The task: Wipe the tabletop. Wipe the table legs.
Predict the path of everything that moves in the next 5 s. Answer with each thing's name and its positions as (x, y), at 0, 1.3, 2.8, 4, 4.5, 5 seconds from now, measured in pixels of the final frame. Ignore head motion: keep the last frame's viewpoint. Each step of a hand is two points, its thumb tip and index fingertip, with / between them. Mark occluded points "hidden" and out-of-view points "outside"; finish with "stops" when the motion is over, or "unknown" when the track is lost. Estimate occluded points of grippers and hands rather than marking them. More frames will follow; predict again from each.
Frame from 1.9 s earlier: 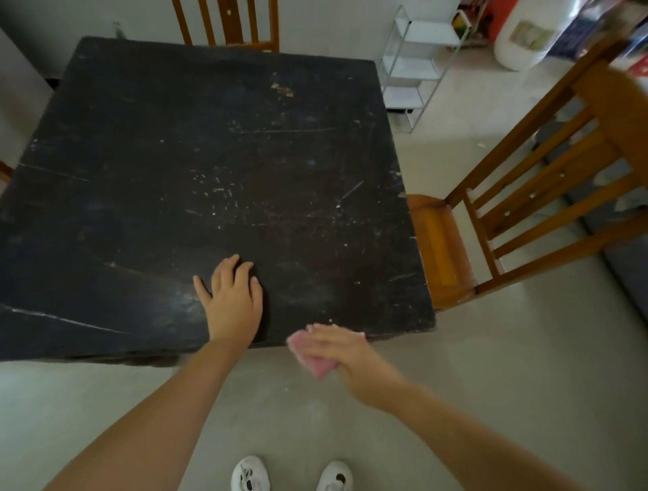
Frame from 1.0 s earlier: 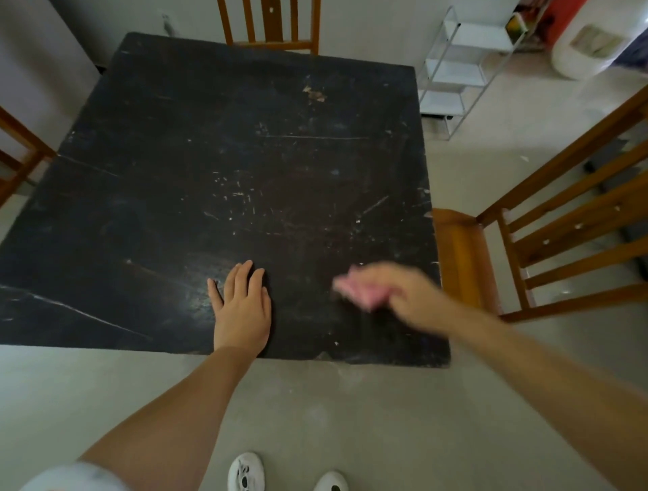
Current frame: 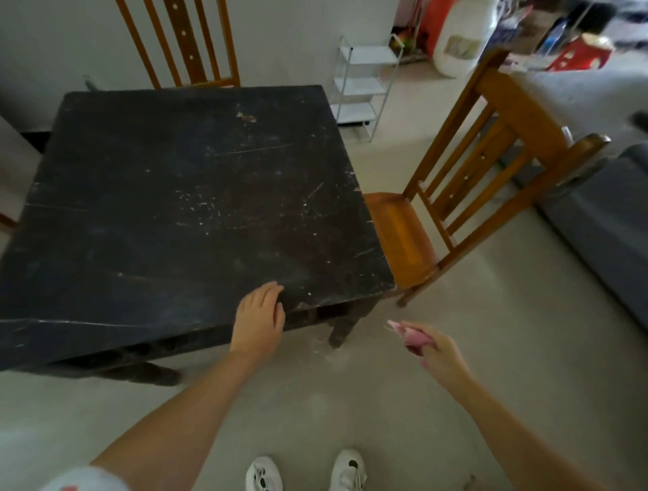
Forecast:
pink cleaning cloth: (413, 337) (358, 324) (340, 335) (351, 335) (341, 342) (350, 330)
left hand: (279, 302)/(279, 288) (346, 323)/(342, 314) (342, 317)/(349, 314) (354, 322)/(345, 302) stops
right hand: (410, 342)/(397, 331) (356, 322)/(357, 311) (341, 341)/(336, 332) (348, 336)/(354, 324) (343, 336)/(342, 329) (344, 338)/(357, 321)

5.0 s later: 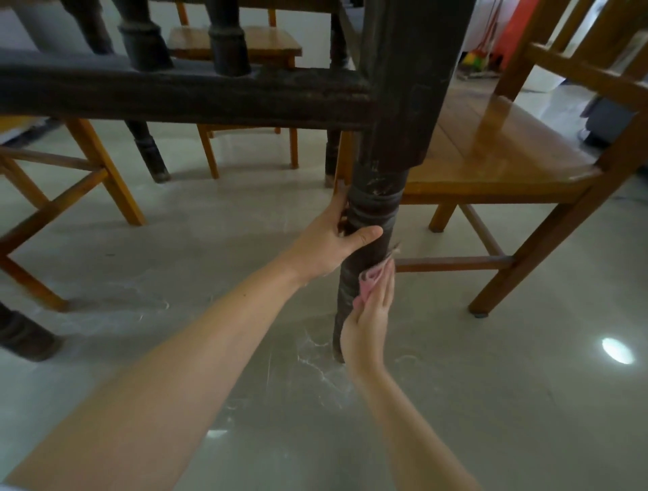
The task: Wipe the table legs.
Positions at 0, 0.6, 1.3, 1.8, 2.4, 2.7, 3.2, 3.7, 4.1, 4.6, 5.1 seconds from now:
pink cleaning cloth: (372, 280) (357, 324) (307, 216) hidden hidden hidden hidden hidden outside outside outside
left hand: (386, 226)/(364, 181) (383, 227)/(357, 181) (77, 207)/(89, 188) unknown
right hand: (357, 302)/(390, 256) (361, 326)/(364, 303) (296, 209)/(282, 220) unknown

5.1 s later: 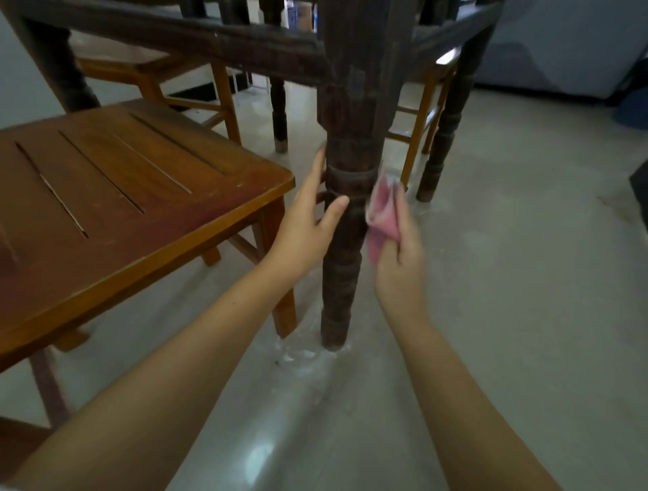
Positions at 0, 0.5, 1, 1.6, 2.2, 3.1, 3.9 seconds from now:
pink cleaning cloth: (382, 216) (361, 316) (338, 344) (335, 269) (315, 290) (350, 262) (352, 340)
left hand: (350, 195)/(329, 140) (348, 191)/(323, 136) (346, 193)/(323, 140) (318, 130)/(337, 137) (324, 149)/(328, 138) (347, 180)/(337, 132) (357, 207)/(325, 139)
right hand: (382, 229)/(390, 188) (369, 306)/(357, 298) (340, 358)/(340, 328) (344, 302)/(312, 275) (349, 336)/(334, 314) (347, 289)/(345, 243) (353, 330)/(338, 340)

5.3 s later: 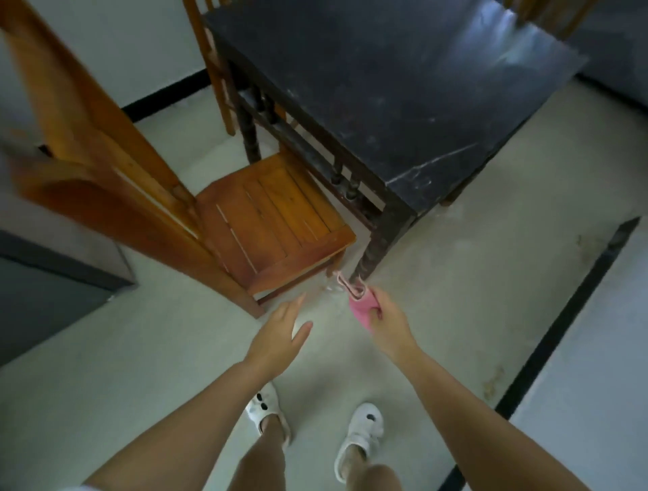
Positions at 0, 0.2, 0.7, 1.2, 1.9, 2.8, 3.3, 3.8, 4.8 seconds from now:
pink cleaning cloth: (360, 303) (319, 311) (64, 382) outside outside (169, 39) (167, 63) (174, 99) (235, 163)
left hand: (312, 319)/(304, 288) (252, 342)/(237, 307) outside outside outside outside (160, 1)/(185, 2) (194, 67)/(215, 67) (241, 113)/(255, 109)
right hand: (358, 302)/(355, 287) (315, 311)/(309, 299) (48, 385)/(49, 355) outside outside (166, 44)/(175, 39) (159, 59)/(179, 67) (169, 99)/(184, 102) (235, 162)/(240, 163)

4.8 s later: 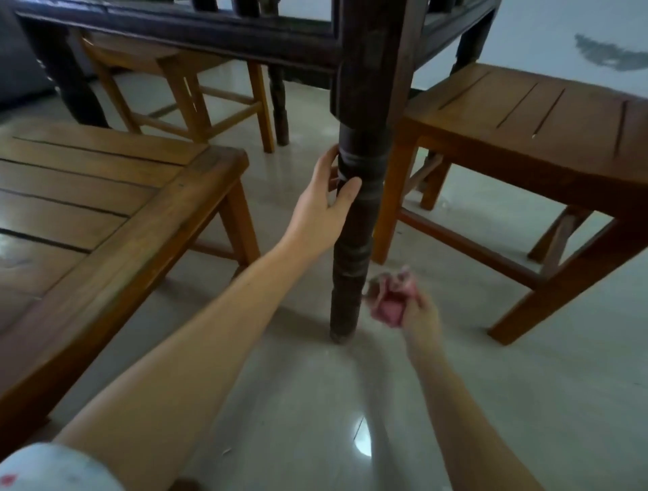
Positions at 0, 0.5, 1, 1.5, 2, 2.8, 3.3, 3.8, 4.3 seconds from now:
pink cleaning cloth: (391, 298) (363, 311) (379, 276) (349, 274) (325, 327) (383, 327) (389, 223) (381, 286) (371, 288)
left hand: (358, 176)/(337, 142) (358, 178)/(338, 142) (362, 178)/(345, 141) (335, 151)/(348, 149) (366, 188)/(343, 141) stops
right hand: (398, 286)/(387, 284) (358, 310)/(354, 302) (386, 266)/(377, 256) (361, 317)/(331, 283) (324, 343)/(322, 337) (387, 310)/(379, 309) (393, 212)/(392, 183) (386, 288)/(376, 273) (361, 294)/(358, 282)

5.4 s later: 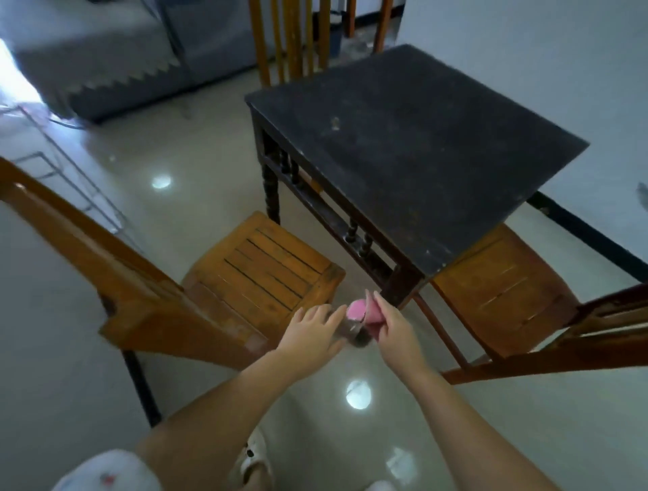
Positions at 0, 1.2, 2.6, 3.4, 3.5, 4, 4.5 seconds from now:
pink cleaning cloth: (366, 313) (154, 118) (176, 120) (227, 124) (231, 130) (225, 134) (234, 169)
left hand: (346, 335)/(345, 299) (120, 100)/(119, 66) (155, 103)/(173, 91) (214, 87)/(233, 85) (219, 89)/(238, 88) (242, 88)/(260, 96) (251, 140)/(266, 147)
right hand: (377, 321)/(373, 292) (147, 111)/(149, 120) (181, 114)/(193, 114) (233, 121)/(239, 125) (238, 126)/(245, 131) (218, 136)/(226, 138) (229, 168)/(233, 172)

